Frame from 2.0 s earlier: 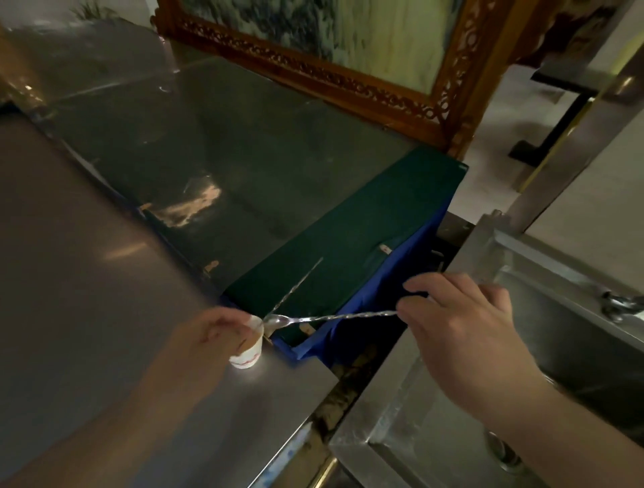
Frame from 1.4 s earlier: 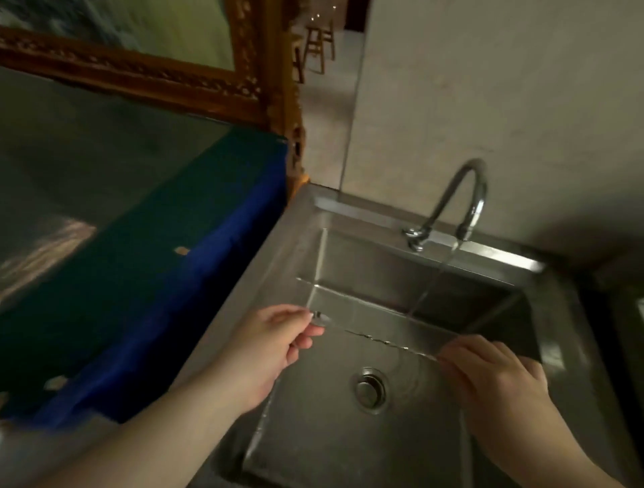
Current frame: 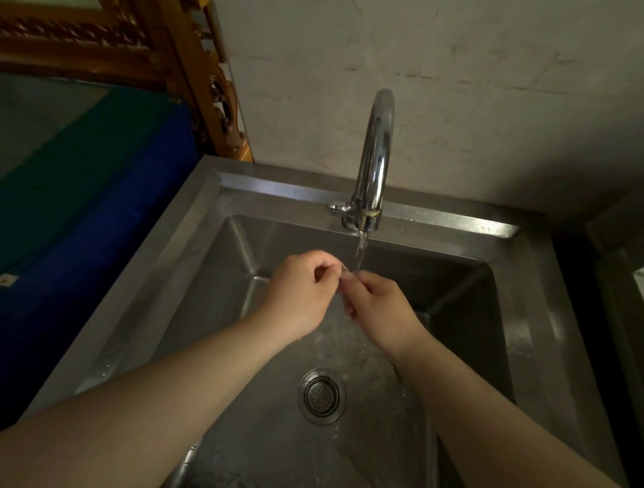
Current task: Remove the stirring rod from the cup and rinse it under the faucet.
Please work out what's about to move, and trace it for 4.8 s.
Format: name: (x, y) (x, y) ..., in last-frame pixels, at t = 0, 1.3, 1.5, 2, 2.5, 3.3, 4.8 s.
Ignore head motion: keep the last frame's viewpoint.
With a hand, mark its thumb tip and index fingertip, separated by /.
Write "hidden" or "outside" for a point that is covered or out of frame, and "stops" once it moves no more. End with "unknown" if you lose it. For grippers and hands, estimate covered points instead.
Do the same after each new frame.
twisted metal stirring rod: (374, 322) (346, 281) (333, 275) (354, 296) (380, 298) (372, 341) (362, 413)
left hand: (336, 265)/(345, 271) (335, 249)/(340, 240) (303, 247)/(297, 242) (352, 310)/(358, 317) (330, 291)/(334, 286) (358, 284)/(365, 274) (227, 332)/(212, 292)
right hand: (345, 272)/(338, 300) (366, 313)/(360, 328) (372, 302)/(367, 307) (351, 254)/(345, 260) (442, 297)/(435, 293) (375, 373)/(371, 370) (366, 429)/(363, 433)

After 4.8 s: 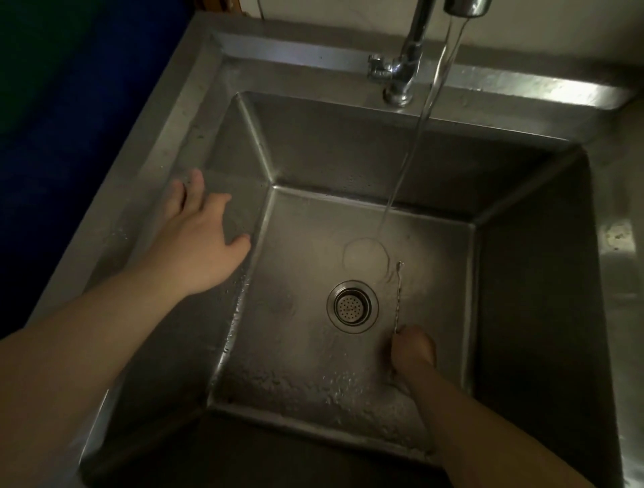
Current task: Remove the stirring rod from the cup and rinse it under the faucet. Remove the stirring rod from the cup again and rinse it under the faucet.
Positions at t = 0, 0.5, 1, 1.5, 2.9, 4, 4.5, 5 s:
twisted metal stirring rod: hidden hidden outside outside outside (499, 204) (516, 213) (461, 197)
left hand: (246, 231)/(225, 186) outside/(9, 104) unknown
right hand: (400, 336)/(396, 340) (307, 324)/(306, 326) outside outside outside (581, 202)/(547, 209) (526, 253)/(516, 264) (425, 150)/(412, 177)

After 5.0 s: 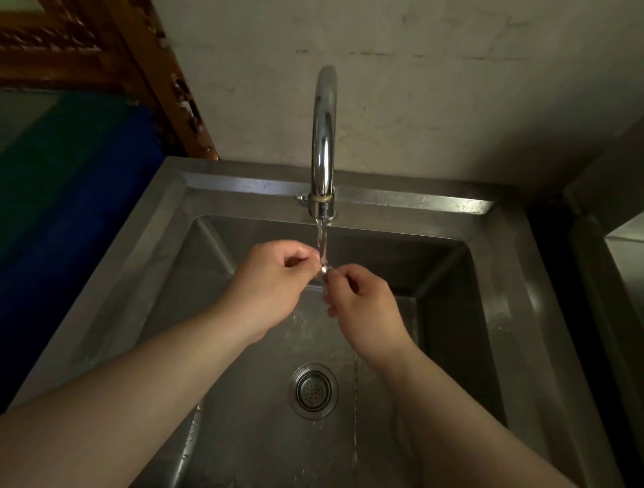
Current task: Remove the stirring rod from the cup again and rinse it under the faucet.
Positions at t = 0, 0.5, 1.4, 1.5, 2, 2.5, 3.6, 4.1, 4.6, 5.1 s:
twisted metal stirring rod: (352, 312) (352, 308) (325, 275) (324, 272) (322, 291) (348, 288) (337, 343) (330, 407) stops
left hand: (317, 257)/(324, 262) (317, 247)/(321, 244) (318, 243)/(327, 242) (301, 233)/(305, 227) (324, 302)/(325, 297) (324, 293)/(332, 288) (313, 284)/(300, 254) (167, 330)/(164, 301) (171, 335)/(169, 308) (171, 335)/(175, 302)
right hand: (331, 272)/(325, 291) (333, 291)/(329, 308) (327, 283)/(317, 297) (337, 289)/(329, 306) (312, 245)/(312, 264) (371, 270)/(358, 271) (338, 379)/(335, 381) (330, 416)/(325, 426) (340, 423)/(340, 420) (331, 413)/(332, 422)

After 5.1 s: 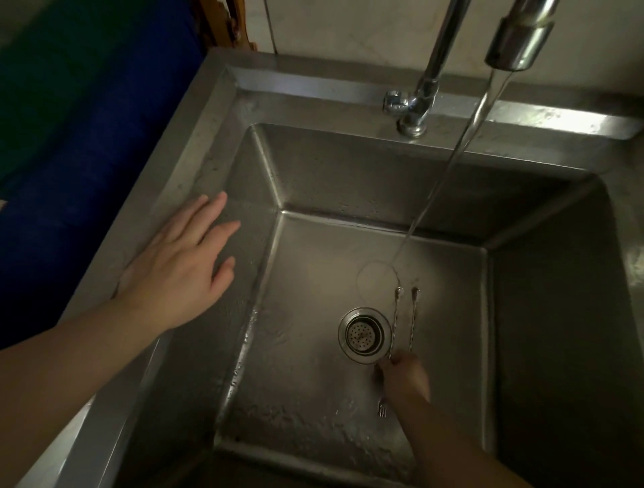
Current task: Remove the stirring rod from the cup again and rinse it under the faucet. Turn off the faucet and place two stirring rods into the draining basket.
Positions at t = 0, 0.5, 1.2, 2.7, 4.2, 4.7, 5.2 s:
twisted metal stirring rod: (412, 344) (412, 344) (412, 344) (411, 361) hidden hidden outside
twisted metal stirring rod: (390, 351) (389, 352) (389, 352) (384, 347) hidden outside outside
chrome faucet handle: (395, 102) (395, 102) (396, 104) (380, 106) stops
left hand: (229, 260)/(230, 223) (231, 262)/(231, 229) (230, 262)/(231, 230) (378, 362)/(372, 358) unknown
right hand: (385, 360)/(386, 368) (439, 109)/(425, 74) (419, 169)/(385, 118) (415, 374)/(412, 375) unknown

